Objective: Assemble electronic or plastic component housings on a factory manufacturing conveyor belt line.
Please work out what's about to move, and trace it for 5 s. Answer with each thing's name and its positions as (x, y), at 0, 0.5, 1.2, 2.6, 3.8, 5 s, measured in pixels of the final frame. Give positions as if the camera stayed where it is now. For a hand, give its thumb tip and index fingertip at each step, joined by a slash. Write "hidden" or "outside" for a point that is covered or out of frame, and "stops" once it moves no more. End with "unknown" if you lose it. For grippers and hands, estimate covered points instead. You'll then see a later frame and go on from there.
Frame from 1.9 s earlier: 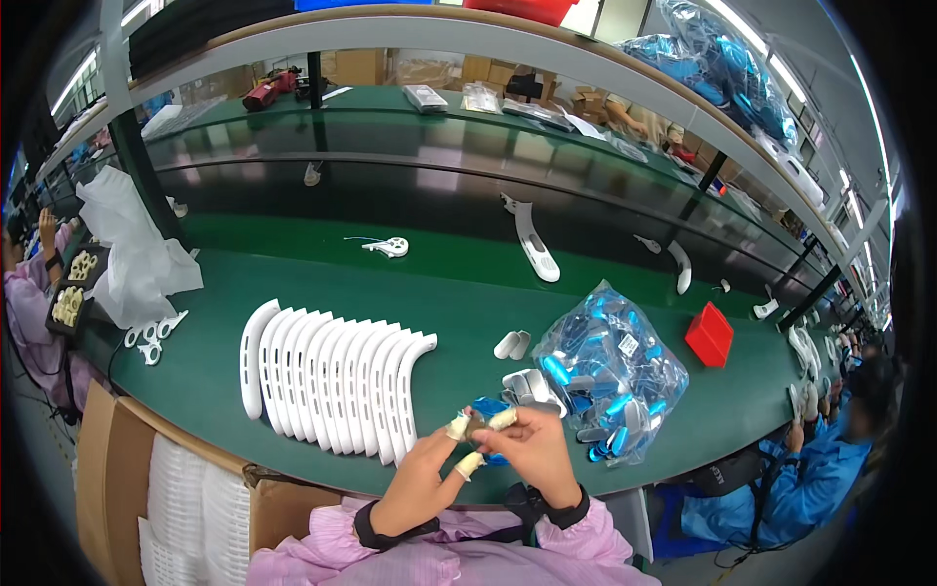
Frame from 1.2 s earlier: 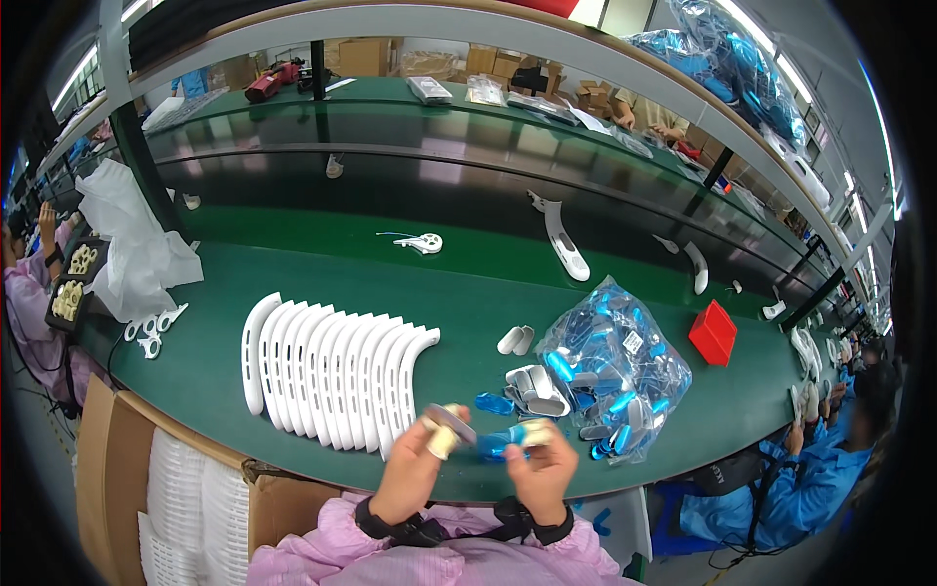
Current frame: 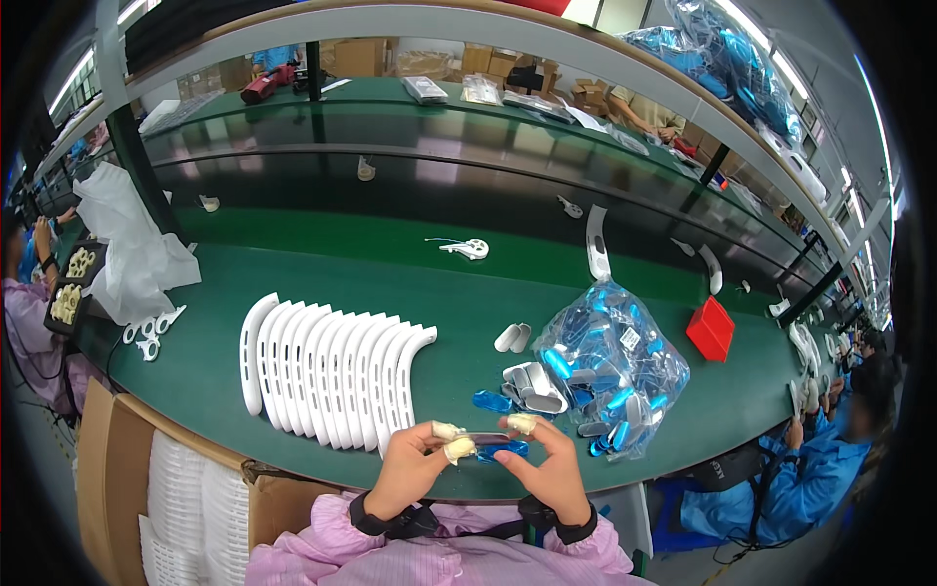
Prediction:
curved white plastic housing: (403, 385) (403, 385) (424, 377) (462, 410) (470, 416) (468, 376)
curved white plastic housing: (388, 385) (388, 385) (405, 362) (420, 381) stops
grey oval window insert: (488, 437) (522, 422) (505, 409) (534, 402) (475, 431) (464, 389)
left hand: (463, 444)/(466, 435) (461, 439)/(471, 410) (411, 433)/(393, 375) (446, 489)/(437, 395) (461, 468)/(444, 396) (442, 441)/(442, 395)
right hand: (494, 450)/(500, 432) (535, 410)/(515, 411) (510, 411)/(512, 382) (546, 403)/(552, 379) (471, 441)/(470, 405) (490, 412)/(485, 399)

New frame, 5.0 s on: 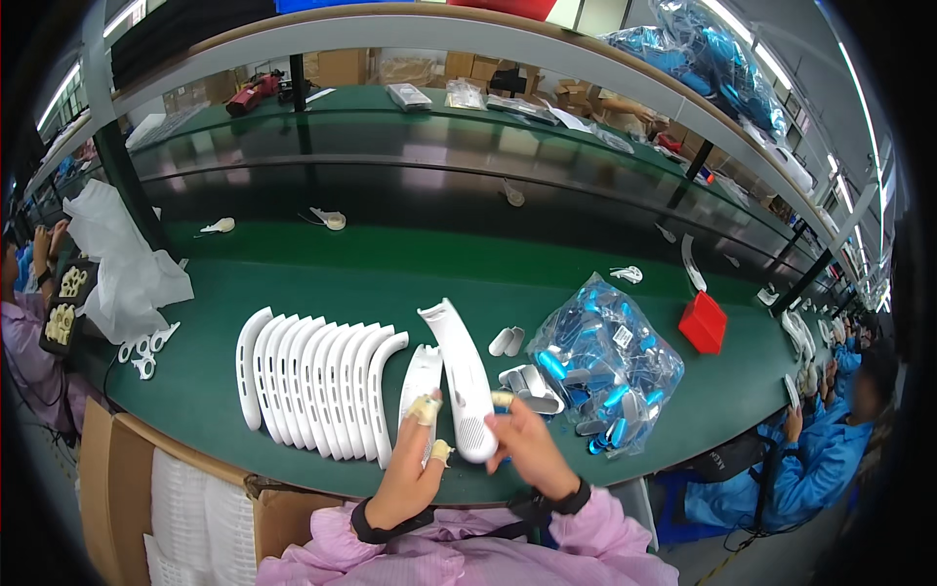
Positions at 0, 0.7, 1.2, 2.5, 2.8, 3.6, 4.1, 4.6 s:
curved white plastic housing: (466, 382) (634, 274) stops
curved white plastic housing: (419, 385) (400, 382) (393, 395) (393, 395) (393, 395) (393, 395) (393, 395) (402, 383)
grey oval window insert: (463, 396) (652, 278) stops
grey oval window insert: (501, 341) (506, 338) (476, 419) (493, 442) (502, 460) (471, 429) (532, 405) (516, 417)
left hand: (442, 447)/(439, 402) (443, 452)/(430, 420) (477, 463)/(467, 413) (465, 453)/(472, 446) (466, 467)/(469, 461) (459, 447)/(445, 405) (459, 454)/(461, 438) (422, 438)/(420, 390)
right hand: (488, 416)/(482, 403) (504, 350)/(503, 340) (473, 435)/(480, 427) (508, 452)/(506, 432) (512, 446)/(499, 453) (530, 431)/(532, 413) (552, 394)/(537, 388) (526, 415)/(523, 398)

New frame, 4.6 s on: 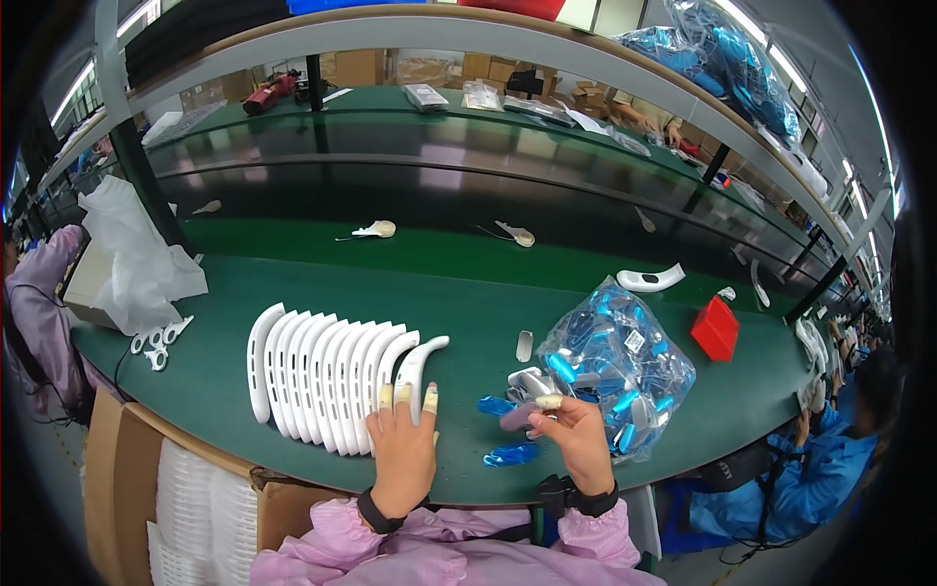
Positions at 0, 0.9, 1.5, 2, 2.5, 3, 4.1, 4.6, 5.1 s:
curved white plastic housing: (410, 381) (445, 410) (445, 424) (472, 317) (607, 237) stops
grey oval window insert: (520, 418) (452, 423) (451, 442) (476, 317) (522, 223) (522, 223) (522, 223) (522, 223) hidden
grey oval window insert: (524, 346) (524, 346) (524, 346) (524, 346) (523, 336) (469, 405) (467, 437) (481, 462) (501, 439)
left hand: (429, 437)/(429, 389) (442, 471)/(423, 384) (464, 466)/(451, 409) (425, 425)/(418, 394) (432, 428)/(424, 401) (478, 455)/(466, 403) (458, 454)/(465, 441) (475, 486)/(468, 486) (460, 439)/(465, 425)
right hand: (533, 418)/(530, 400) (473, 424)/(465, 404) (479, 429)/(482, 396) (496, 350)/(486, 348) (518, 334)/(534, 332) (474, 417)/(483, 412) (514, 465)/(523, 451) (497, 451)/(487, 447) (518, 424)/(500, 426)

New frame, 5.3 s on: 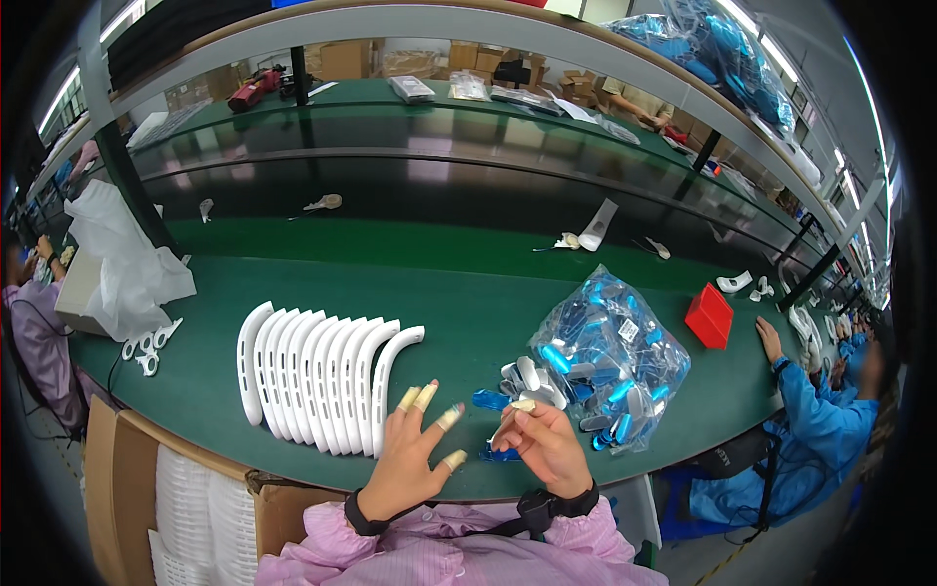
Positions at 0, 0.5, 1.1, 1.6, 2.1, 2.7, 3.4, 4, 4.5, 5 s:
curved white plastic housing: (381, 388) (382, 376) (446, 416) (436, 419) (454, 415) (463, 415) (456, 438) (419, 394) (587, 246) (587, 246)
grey oval window insert: (504, 429) (502, 411) (476, 427) (446, 439) (448, 436) (455, 436) (458, 455) (422, 397) (589, 247) (589, 247)
left hand: (452, 454)/(462, 419) (399, 432)/(389, 381) (438, 455)/(425, 383) (453, 465)/(431, 390) (450, 454)/(434, 406) (456, 454)/(436, 404) (460, 470)/(447, 401) (439, 419)/(417, 371) (426, 441)/(426, 411) (434, 445)/(438, 421)
right hand: (519, 414)/(504, 414) (521, 418)/(517, 402) (493, 424)/(487, 403) (467, 435)/(463, 414) (451, 447)/(472, 407) (468, 427)/(476, 407) (468, 434)/(469, 402) (454, 461)/(447, 426) (505, 357)/(503, 340) (497, 404)/(498, 388)

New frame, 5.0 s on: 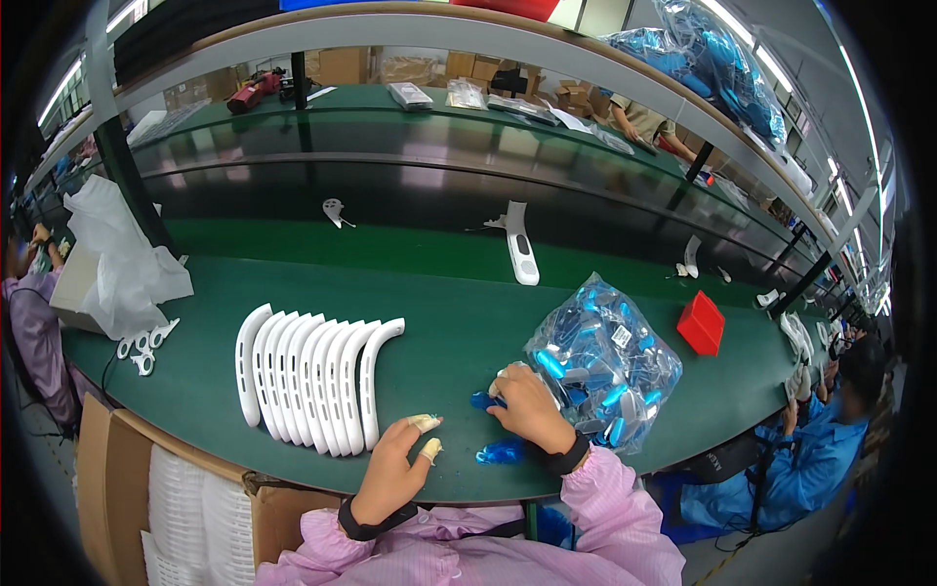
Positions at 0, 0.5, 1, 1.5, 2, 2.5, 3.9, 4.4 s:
grey oval window insert: hidden (530, 384) (492, 408) (487, 427) (490, 430) (495, 431) (479, 458) (507, 413)
left hand: (433, 446)/(437, 423) (439, 448)/(441, 425) (482, 460)/(476, 414) (473, 471)/(482, 450) (467, 469)/(476, 445) (467, 468)/(475, 442) (473, 487)/(473, 492) (439, 449)/(459, 419)
right hand: (494, 407)/(494, 392) (527, 389)/(536, 384) (486, 417)/(492, 414) (472, 452)/(478, 447) (475, 447)/(478, 442) (476, 459)/(488, 456) (490, 453)/(473, 457) (521, 411)/(506, 405)

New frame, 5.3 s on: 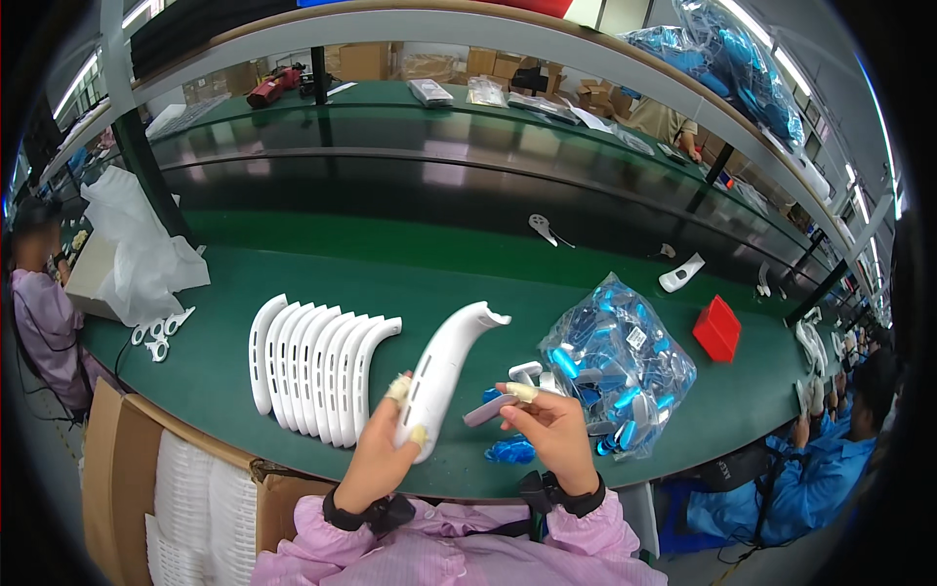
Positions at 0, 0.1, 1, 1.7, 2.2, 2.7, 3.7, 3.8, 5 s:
curved white plastic housing: (438, 377) (458, 395) (469, 407) (526, 267) (556, 246) stops
curved white plastic housing: (362, 379) (362, 379) (362, 379) (364, 378) (403, 391) (402, 390) (402, 390) (402, 390) (413, 376)
row of nested white housings: (305, 371) (305, 371) (305, 371) (306, 370) (346, 378) stops
grey oval window insert: (489, 409) (476, 410) (465, 422) (526, 267) (558, 242) stops
grey oval window insert: hidden hidden hidden hidden (543, 390) (486, 422) (487, 446) (487, 446) (542, 412)
left hand: (420, 436)/(409, 377) (443, 459)/(435, 395) (463, 449)/(455, 411) (260, 367)/(239, 347) (299, 389)/(283, 363) (488, 469)/(484, 418) (480, 465)/(480, 456) (478, 462)/(479, 454) (424, 432)/(419, 386)
right hand: (506, 413)/(499, 387) (494, 416)/(487, 387) (486, 420)/(496, 382) (535, 319)/(542, 306) (548, 394)/(549, 389) (480, 439)/(487, 434) (505, 448)/(510, 424) (505, 445)/(507, 426) (539, 415)/(536, 398)

